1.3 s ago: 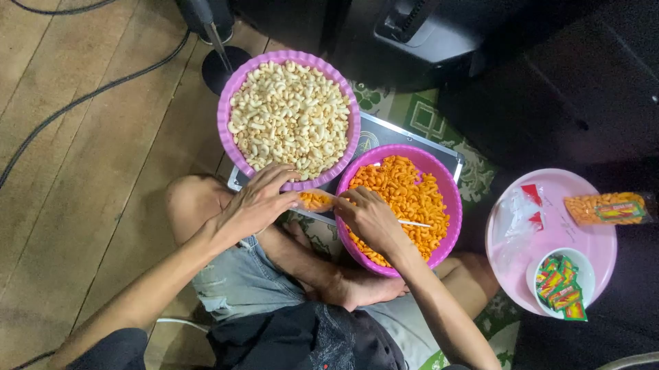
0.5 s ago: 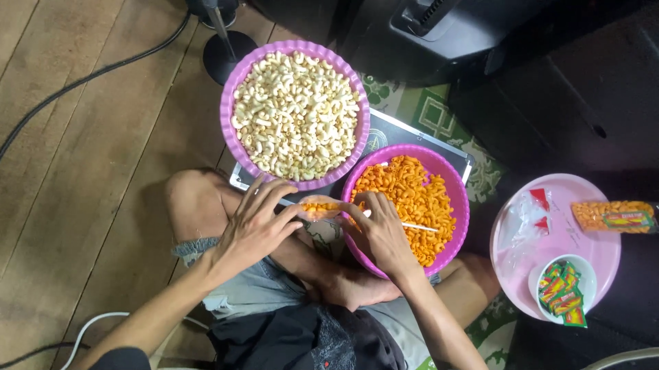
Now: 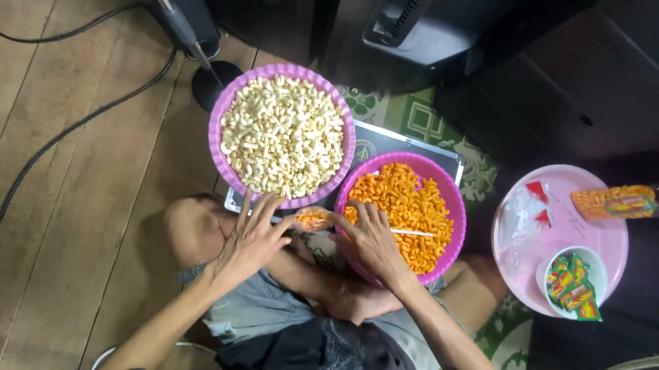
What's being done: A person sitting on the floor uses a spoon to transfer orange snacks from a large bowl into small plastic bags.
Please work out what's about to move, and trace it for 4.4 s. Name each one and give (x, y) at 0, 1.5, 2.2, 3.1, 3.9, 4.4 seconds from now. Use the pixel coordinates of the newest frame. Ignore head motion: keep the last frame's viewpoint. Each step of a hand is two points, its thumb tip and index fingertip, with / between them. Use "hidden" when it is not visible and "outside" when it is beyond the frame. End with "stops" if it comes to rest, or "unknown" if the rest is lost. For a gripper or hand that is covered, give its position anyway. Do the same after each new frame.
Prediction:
small clear plastic bag of orange snacks: (313, 219) (311, 221) (304, 218) (316, 231) (380, 261) (381, 265)
left hand: (290, 235)/(294, 219) (290, 233)/(288, 222) (282, 233)/(285, 219) (289, 237)/(294, 234) (367, 260)/(354, 212) (391, 297)/(393, 251)
right hand: (335, 233)/(332, 215) (330, 231)/(331, 217) (320, 227)/(325, 213) (343, 238)/(338, 232) (364, 282)/(371, 244) (378, 289)/(383, 252)

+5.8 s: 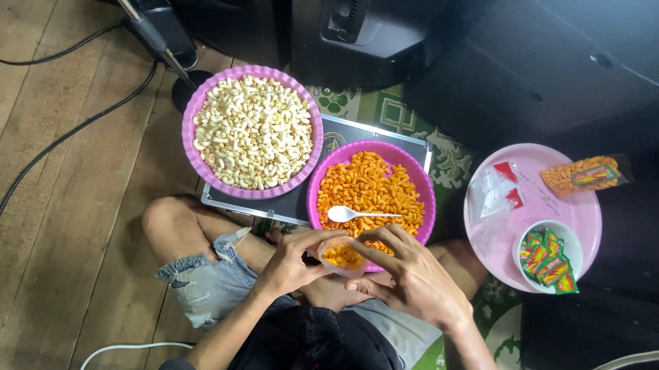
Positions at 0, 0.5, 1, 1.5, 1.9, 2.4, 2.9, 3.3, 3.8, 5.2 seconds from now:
small clear plastic bag of orange snacks: (342, 256) (340, 250) (337, 247) (294, 217) (265, 210) (275, 210) (277, 210) (276, 211) (277, 210) (328, 232)
white plastic spoon: (358, 215) (358, 215) (358, 215) (358, 215) (350, 228) (347, 221) (351, 218) (347, 218) (342, 217) (371, 226)
left hand: (334, 273)/(344, 234) (332, 270)/(338, 231) (331, 264)/(333, 230) (300, 234)/(285, 209) (278, 225)/(255, 207) (288, 223)/(265, 205) (286, 224)/(266, 205) (287, 225)/(266, 205) (288, 225)/(267, 204) (325, 251)/(322, 218)
right hand: (354, 286)/(349, 242) (338, 297)/(335, 262) (363, 269)/(360, 256) (383, 226)/(385, 207) (378, 232)/(378, 229) (357, 222)/(359, 219) (366, 219)/(363, 219) (358, 226)/(351, 222) (355, 229)/(344, 220) (406, 247)/(394, 233)

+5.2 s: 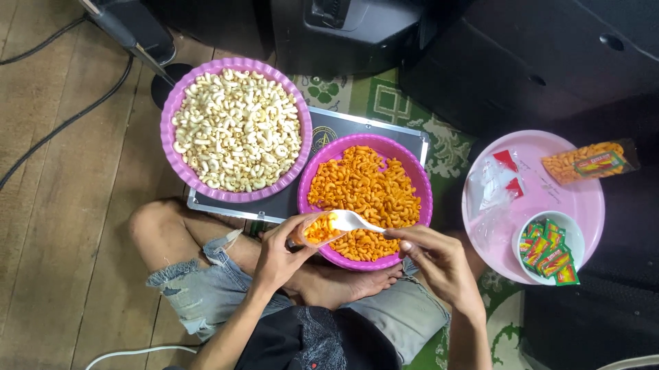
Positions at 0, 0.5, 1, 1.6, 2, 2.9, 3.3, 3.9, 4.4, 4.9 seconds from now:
small clear plastic bag of orange snacks: (321, 229) (322, 232) (301, 221) (266, 209) (273, 210) (309, 232) (314, 233) (276, 212) (281, 215) (283, 216)
white plastic spoon: (366, 225) (348, 236) (373, 208) (343, 226) (340, 229) (368, 222) (350, 238) (352, 226) (337, 216) (337, 219)
left hand: (319, 249)/(314, 215) (321, 251)/(315, 220) (310, 241)/(294, 209) (277, 227)/(257, 204) (285, 226)/(261, 206) (308, 247)/(297, 216) (314, 249)/(305, 217) (286, 233)/(267, 207) stops
right hand: (402, 246)/(390, 232) (398, 277)/(375, 248) (408, 237)/(401, 221) (360, 245)/(353, 233) (359, 246)/(343, 235) (399, 243)/(389, 231) (385, 282)/(369, 257) (370, 249)/(361, 231) (360, 227)/(348, 219) (362, 228)/(351, 218)

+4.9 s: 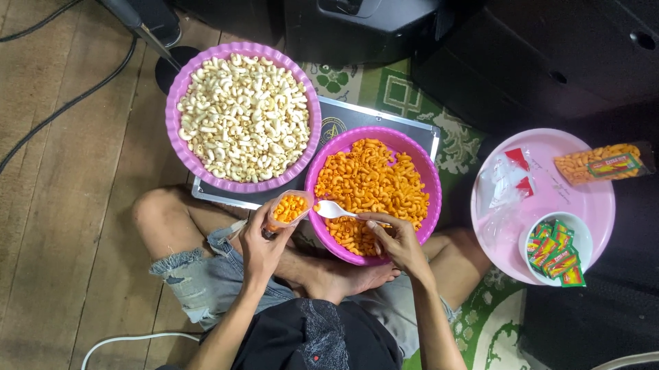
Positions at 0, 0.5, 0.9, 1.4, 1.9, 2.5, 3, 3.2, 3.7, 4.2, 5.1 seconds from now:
small clear plastic bag of orange snacks: (290, 209) (294, 213) (298, 220) (303, 223) (305, 227) (306, 227) (315, 235) (313, 238) (311, 243) (323, 245) (264, 213)
white plastic spoon: (346, 214) (355, 211) (343, 221) (343, 229) (347, 226) (399, 210) (395, 238) (393, 236) (380, 240) (398, 241) (366, 199)
left hand: (293, 224)/(277, 203) (296, 225)/(282, 204) (307, 232)/(291, 205) (308, 240)/(294, 208) (314, 246)/(300, 212) (321, 245)/(310, 213) (320, 257)/(314, 220) (318, 261)/(314, 223) (327, 271)/(321, 221) (328, 262)/(321, 228) (280, 229)/(257, 208)
right hand: (371, 224)/(360, 214) (380, 225)/(372, 215) (377, 252)/(361, 233) (383, 279)/(364, 246) (386, 271)/(367, 243) (425, 226)/(426, 224) (371, 265)/(347, 236) (355, 263)/(336, 238) (343, 268)/(328, 255) (365, 265)/(350, 247) (377, 203)/(372, 196)

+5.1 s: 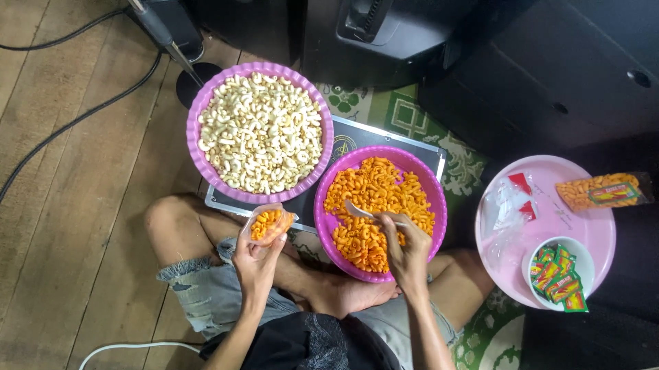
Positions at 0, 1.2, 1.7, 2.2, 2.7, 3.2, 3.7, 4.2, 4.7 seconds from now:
small clear plastic bag of orange snacks: (269, 224) (274, 220) (284, 218) (284, 221) (286, 217) (289, 222) (303, 230) (342, 246) (342, 246)
white plastic spoon: (371, 215) (413, 168) (373, 199) (407, 201) (381, 170) (372, 177) (394, 194) (404, 244) (389, 256)
left hand: (284, 241)/(262, 219) (288, 235)/(266, 212) (295, 233)/(275, 208) (294, 236)/(274, 212) (301, 233)/(275, 210) (303, 238)/(280, 213) (310, 244)/(296, 216) (339, 265)/(334, 229) (342, 265)/(333, 228)
right hand: (382, 218)/(377, 212) (429, 170)/(423, 168) (383, 214)/(379, 203) (423, 207)/(418, 202) (392, 164)/(388, 170) (381, 170)/(376, 176) (416, 186)/(409, 196) (433, 253)/(423, 244) (409, 278)/(407, 264)

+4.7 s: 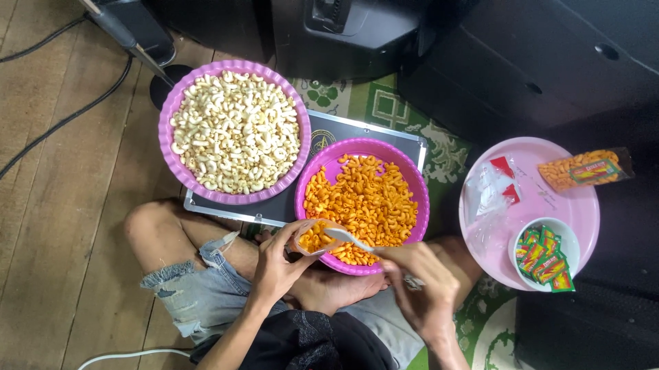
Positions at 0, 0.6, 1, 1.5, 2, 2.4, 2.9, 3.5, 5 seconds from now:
small clear plastic bag of orange snacks: (319, 237) (256, 213) (262, 210) (265, 212) (267, 213) (268, 210) (268, 207) (281, 217) (268, 219)
white plastic spoon: (359, 244) (388, 152) (354, 166) (361, 179) (362, 183) (361, 153) (350, 161) (359, 174) (410, 194)
left hand: (321, 257)/(309, 220) (275, 224)/(246, 209) (280, 222)/(250, 206) (281, 223)/(252, 206) (282, 225)/(253, 206) (284, 223)/(255, 205) (284, 219)/(255, 200) (293, 231)/(270, 207) (283, 231)/(259, 214)
right hand: (380, 265)/(377, 251) (402, 151)/(396, 152) (360, 160)/(357, 166) (377, 168)/(372, 177) (376, 179)/(371, 179) (377, 148)/(373, 150) (361, 151)/(358, 160) (378, 168)/(373, 173) (435, 198)/(425, 200)

